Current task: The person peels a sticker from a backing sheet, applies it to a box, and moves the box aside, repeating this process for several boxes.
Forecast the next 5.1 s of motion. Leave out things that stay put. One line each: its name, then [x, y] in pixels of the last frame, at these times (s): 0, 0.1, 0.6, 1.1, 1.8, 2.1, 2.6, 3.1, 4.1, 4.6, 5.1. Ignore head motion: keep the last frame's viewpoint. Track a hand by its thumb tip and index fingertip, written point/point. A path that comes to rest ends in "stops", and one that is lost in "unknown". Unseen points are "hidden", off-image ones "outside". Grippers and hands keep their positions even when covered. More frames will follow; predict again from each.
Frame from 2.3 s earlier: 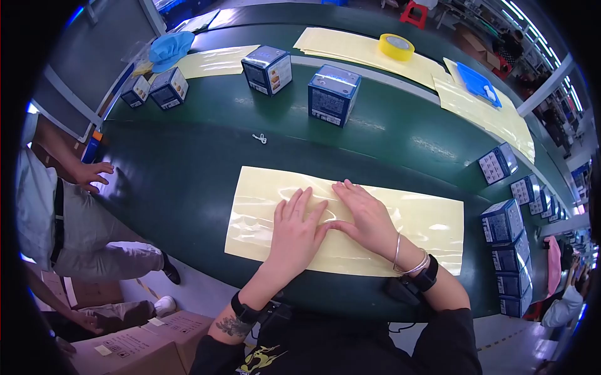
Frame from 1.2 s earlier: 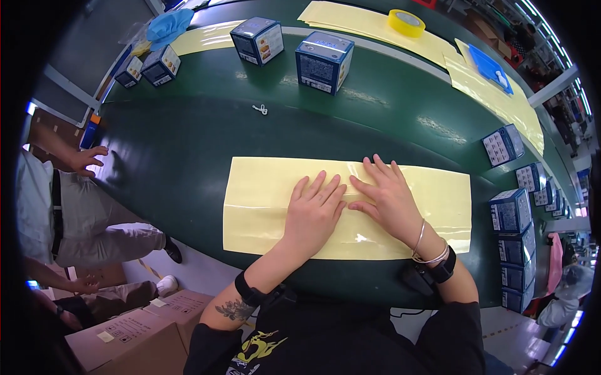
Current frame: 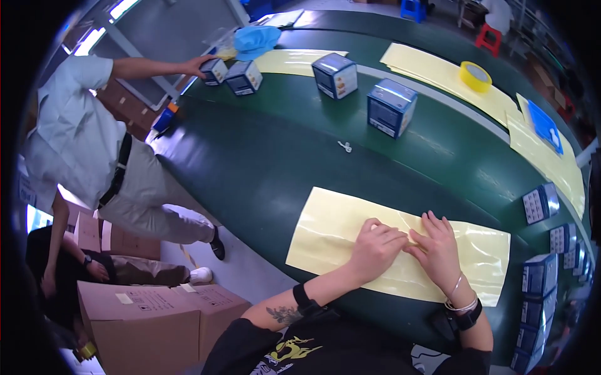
blue printed box: [540, 203] [540, 203] [540, 203] [533, 200] [423, 232] [422, 232] [429, 235] [457, 167] [466, 141] stops
left hand: [401, 243]/[405, 237] [403, 243]/[405, 238] [380, 255]/[381, 249] [329, 251]/[327, 245] [400, 286]/[403, 282] [411, 276]/[412, 271] [413, 264]/[425, 265] [385, 256]/[386, 225] [413, 253]/[415, 238] [419, 255]/[424, 240] [421, 254]/[423, 245]
right hand: [406, 250]/[411, 232] [407, 250]/[413, 230] [401, 264]/[413, 222] [545, 217]/[546, 173] [415, 262]/[419, 219] [412, 263]/[419, 221] [417, 265]/[427, 223] [453, 192]/[468, 154] [411, 261]/[420, 234] [421, 260]/[427, 242] [427, 257]/[430, 242]

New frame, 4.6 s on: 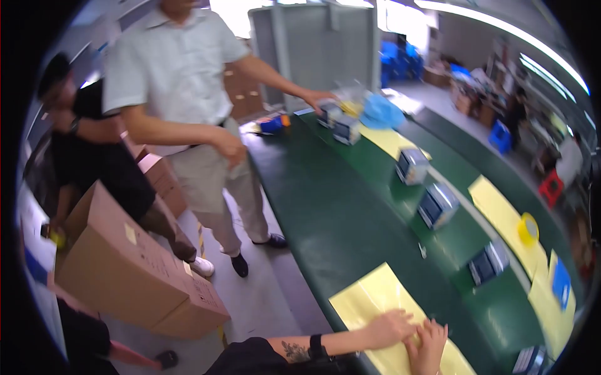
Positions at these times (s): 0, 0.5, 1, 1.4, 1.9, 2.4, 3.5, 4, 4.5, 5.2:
blue printed box: [530, 361] [530, 361] [530, 361] [530, 361] [535, 350] [444, 350] [445, 338] [440, 346] stops
left hand: [404, 336]/[414, 326] [404, 340]/[410, 333] [400, 342]/[401, 337] [404, 345]/[408, 339] [372, 358]/[372, 353] [377, 366]/[375, 362] [430, 364]/[434, 357] outside [434, 369]/[439, 364] [431, 364]/[443, 361]
right hand: [404, 341]/[417, 328] [410, 340]/[419, 328] [402, 344]/[411, 333] [409, 359]/[422, 334] [535, 349]/[546, 330] [439, 369]/[462, 324] [428, 359]/[449, 330] [422, 369]/[446, 339] [427, 370]/[449, 341] [429, 365]/[451, 341]

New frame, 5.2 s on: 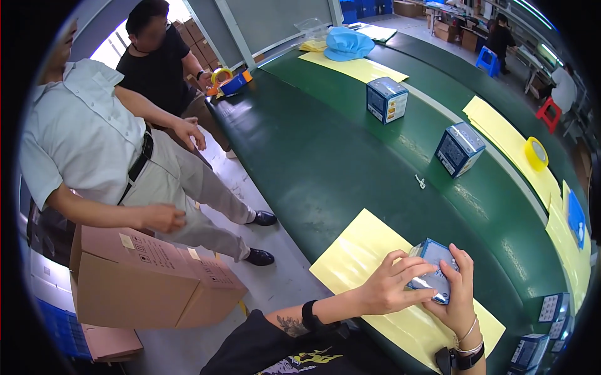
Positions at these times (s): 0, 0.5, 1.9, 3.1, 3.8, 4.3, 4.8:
blue printed box: [433, 270] [445, 259] [499, 210] stops
blue printed box: [553, 307] [553, 307] hidden [519, 287] [516, 299] stops
left hand: [421, 295]/[434, 291] [406, 299]/[415, 277] [405, 331]/[410, 328] [406, 342]/[422, 330] [450, 330]/[471, 320] [442, 336]/[455, 328] [440, 342]/[451, 335]
right hand: [422, 297]/[442, 263] [448, 287]/[462, 245] [555, 285]/[558, 279] [509, 287]/[536, 265] [449, 342]/[469, 320] [436, 347]/[455, 331] [438, 345]/[457, 331]

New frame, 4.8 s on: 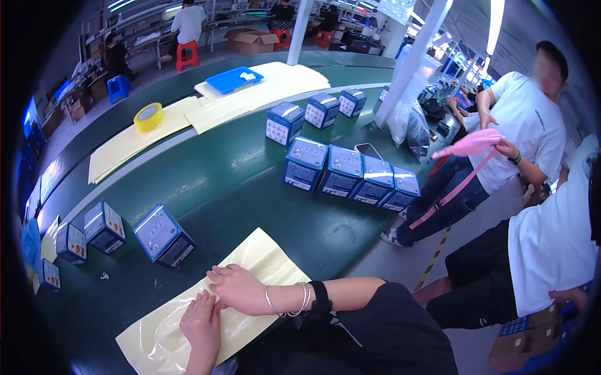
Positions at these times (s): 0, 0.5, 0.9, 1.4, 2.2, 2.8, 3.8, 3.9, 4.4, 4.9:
blue printed box: [163, 236] [163, 236] [163, 236] [172, 222] [182, 216] [186, 208] [145, 185] stops
left hand: [218, 305]/[211, 294] [224, 304]/[221, 300] [196, 275]/[185, 271] [190, 239]/[180, 232] [197, 232]/[190, 224] [193, 331]/[188, 326] [220, 295]/[214, 285] [224, 289]/[216, 278] [229, 286]/[220, 277] [229, 278]/[225, 275]
right hand: [225, 304]/[215, 282] [232, 301]/[217, 278] [203, 247]/[175, 216] [200, 236]/[174, 216] [209, 222]/[187, 201] [208, 207]/[192, 184] [240, 289]/[215, 270] [237, 287]/[216, 268] [238, 277]/[226, 268] [232, 271]/[220, 263]

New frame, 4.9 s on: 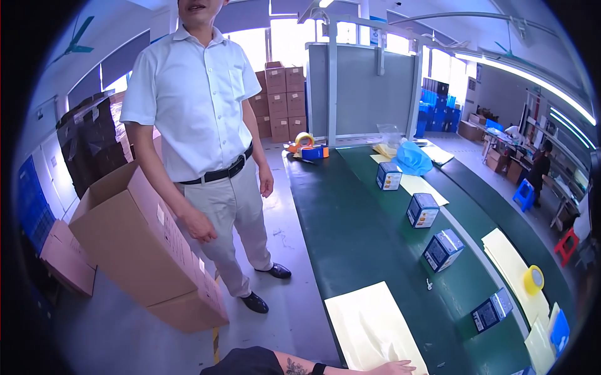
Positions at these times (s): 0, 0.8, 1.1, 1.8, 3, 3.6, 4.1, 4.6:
left hand: outside outside outside [400, 368]/[405, 360] outside outside outside outside
right hand: outside outside/[494, 364] unknown

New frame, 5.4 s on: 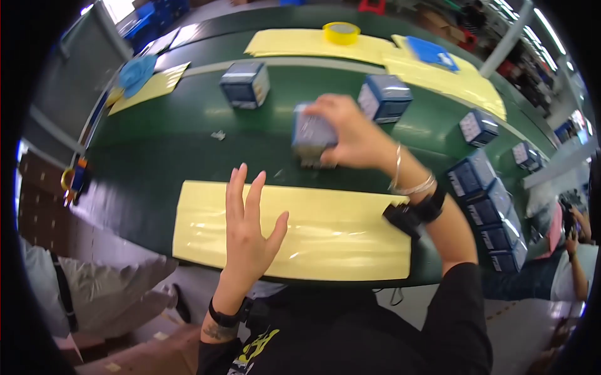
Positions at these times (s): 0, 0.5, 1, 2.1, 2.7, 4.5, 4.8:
blue printed box: [315, 135] [274, 90] stops
blue printed box: [384, 97] [384, 97] [384, 97] [384, 97] [355, 91] [346, 85] [344, 90]
left hand: [280, 215]/[263, 176] [327, 238]/[327, 217] [332, 235]/[333, 222] [302, 173]/[297, 166] [353, 117]/[351, 109] [347, 100]/[345, 94] [351, 124]/[344, 112]
right hand: [326, 155]/[307, 111] [303, 138]/[288, 101] [335, 247]/[337, 215] [372, 125]/[363, 74] [354, 116]/[358, 76] [352, 109]/[352, 72] [347, 111]/[350, 74]

